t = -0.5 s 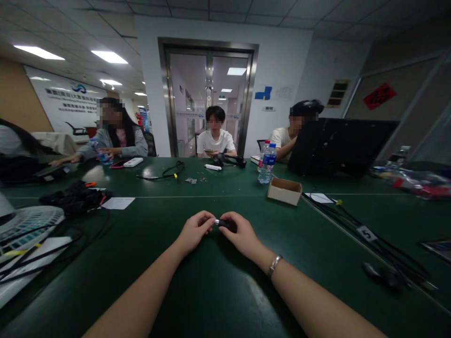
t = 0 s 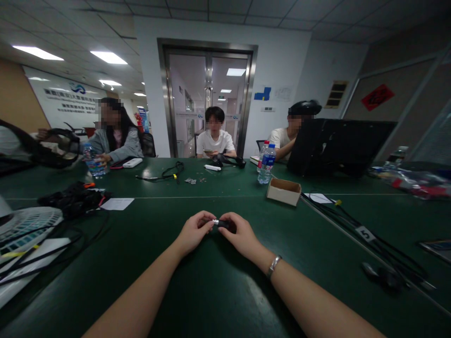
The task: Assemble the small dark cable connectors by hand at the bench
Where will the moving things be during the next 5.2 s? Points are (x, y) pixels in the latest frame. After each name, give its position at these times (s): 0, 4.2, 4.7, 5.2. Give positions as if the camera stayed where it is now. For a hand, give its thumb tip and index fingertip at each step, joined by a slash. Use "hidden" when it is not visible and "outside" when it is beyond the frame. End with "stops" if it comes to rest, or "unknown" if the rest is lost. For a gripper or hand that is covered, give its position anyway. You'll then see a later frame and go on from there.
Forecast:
black connector housing: (225, 224) hidden hidden (21, 310)
silver metal connector plug: (216, 222) hidden hidden (40, 297)
black connector housing: (388, 278) (216, 241) stops
right hand: (221, 229)/(219, 222) (210, 249)/(214, 242) stops

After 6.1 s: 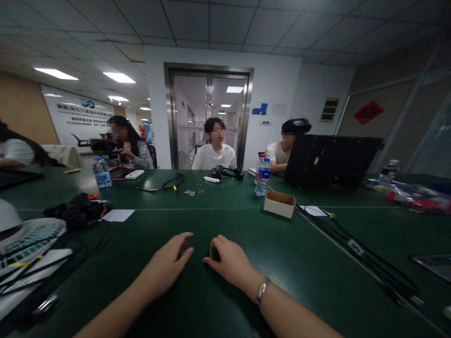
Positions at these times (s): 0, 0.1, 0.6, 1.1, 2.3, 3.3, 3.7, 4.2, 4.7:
black connector housing: (214, 253) (217, 250) (219, 245) (226, 234) (217, 234) stops
left hand: (190, 247)/(192, 235) (214, 245)/(218, 239) (213, 240)/(214, 232) (213, 238)/(211, 234) (209, 233)/(210, 230) (208, 232)/(208, 232) (209, 232)/(208, 230) (210, 233)/(208, 230) (209, 233)/(207, 222)
right hand: (207, 262)/(212, 252) (212, 257)/(212, 247) (214, 252)/(209, 232) (226, 234)/(219, 234) (216, 241)/(218, 232) stops

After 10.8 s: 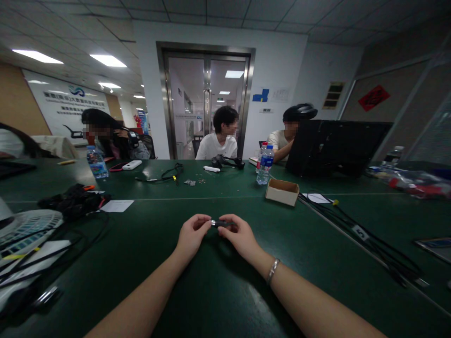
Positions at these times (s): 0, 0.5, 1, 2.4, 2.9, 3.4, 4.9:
left hand: (212, 222)/(211, 220) (214, 223)/(211, 220) (213, 225)/(212, 221) (217, 226)/(218, 225) (218, 229)/(218, 227) (219, 229)/(217, 224) unknown
right hand: (219, 230)/(219, 220) (219, 231)/(218, 222) (218, 232)/(217, 223) (215, 232)/(216, 220) (216, 234)/(215, 223) (220, 237)/(210, 222) unknown

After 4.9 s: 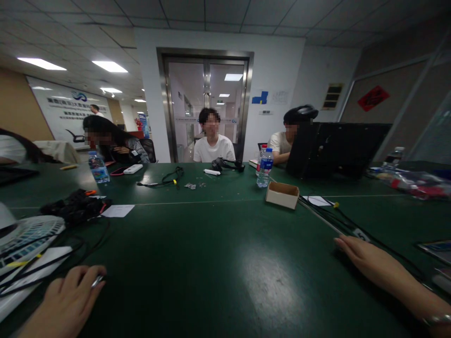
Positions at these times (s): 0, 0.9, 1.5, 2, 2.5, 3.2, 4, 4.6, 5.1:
black connector housing: hidden (213, 249) (213, 249) (212, 249) (210, 250) (206, 244) (211, 234) stops
silver metal connector plug: hidden (219, 247) (218, 248) (217, 248) (216, 248) (210, 243) (220, 233) (241, 223) (270, 211)
silver metal connector plug: hidden (342, 248) (340, 250) hidden hidden (329, 241) hidden hidden hidden

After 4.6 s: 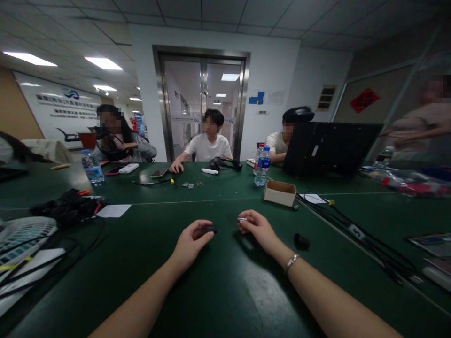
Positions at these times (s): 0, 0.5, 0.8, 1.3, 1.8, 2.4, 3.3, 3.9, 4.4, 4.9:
silver metal connector plug: (242, 220) (270, 209) (227, 229) (224, 232) stops
right hand: (240, 221)/(241, 218) (268, 209)/(267, 206) (226, 233)/(225, 226) (220, 237)/(223, 232) (220, 239)/(223, 232) (221, 236)/(224, 232) (223, 232)/(223, 231) (224, 231)/(225, 230) (226, 227)/(225, 238) (226, 226)/(224, 236)

